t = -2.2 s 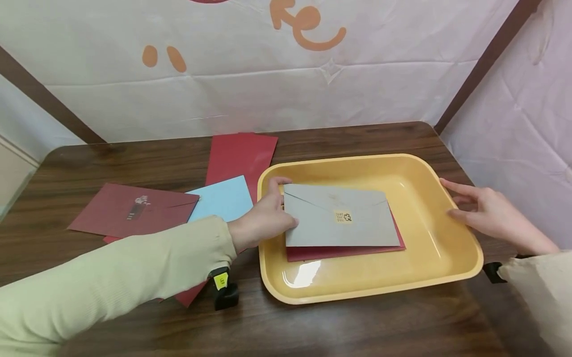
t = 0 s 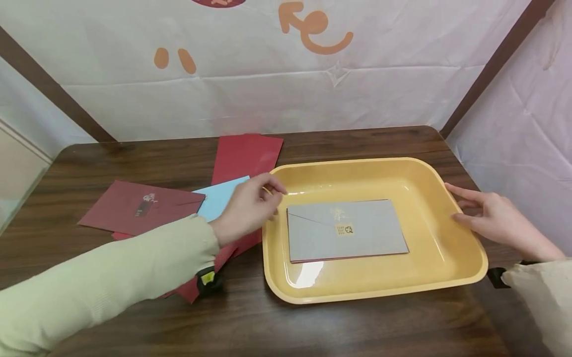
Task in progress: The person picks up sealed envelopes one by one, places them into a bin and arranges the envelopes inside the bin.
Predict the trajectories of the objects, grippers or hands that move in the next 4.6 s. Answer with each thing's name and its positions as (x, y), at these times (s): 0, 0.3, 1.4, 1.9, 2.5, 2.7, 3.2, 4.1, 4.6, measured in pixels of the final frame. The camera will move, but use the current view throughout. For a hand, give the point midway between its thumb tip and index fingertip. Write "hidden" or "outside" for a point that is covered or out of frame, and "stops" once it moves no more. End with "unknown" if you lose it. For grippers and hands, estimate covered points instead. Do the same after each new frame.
left hand: (273, 195) (232, 193) (149, 215) (155, 217) (166, 216) (166, 216) (105, 206) (98, 215) (88, 210)

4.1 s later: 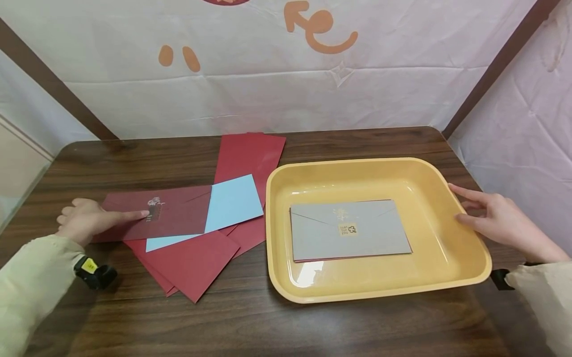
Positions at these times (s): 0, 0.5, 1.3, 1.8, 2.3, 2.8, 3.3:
maroon envelope with flower emblem: (152, 212) (152, 212) (153, 207) (182, 202) (214, 197) (250, 191) (295, 197)
left hand: (101, 213) (90, 208) (80, 195) unknown

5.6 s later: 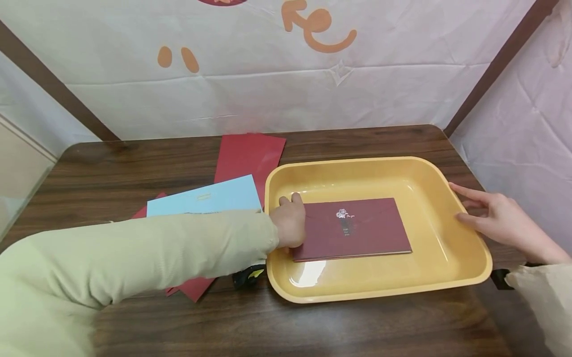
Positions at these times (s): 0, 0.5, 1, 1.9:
left hand: (288, 216) (292, 208) (262, 196) (171, 210)

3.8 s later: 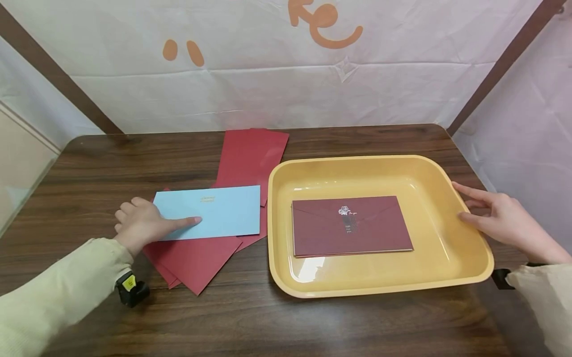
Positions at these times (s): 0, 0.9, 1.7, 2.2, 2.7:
light blue envelope: (206, 212) (205, 212) hidden hidden (225, 186)
left hand: (160, 219) (148, 208) unknown

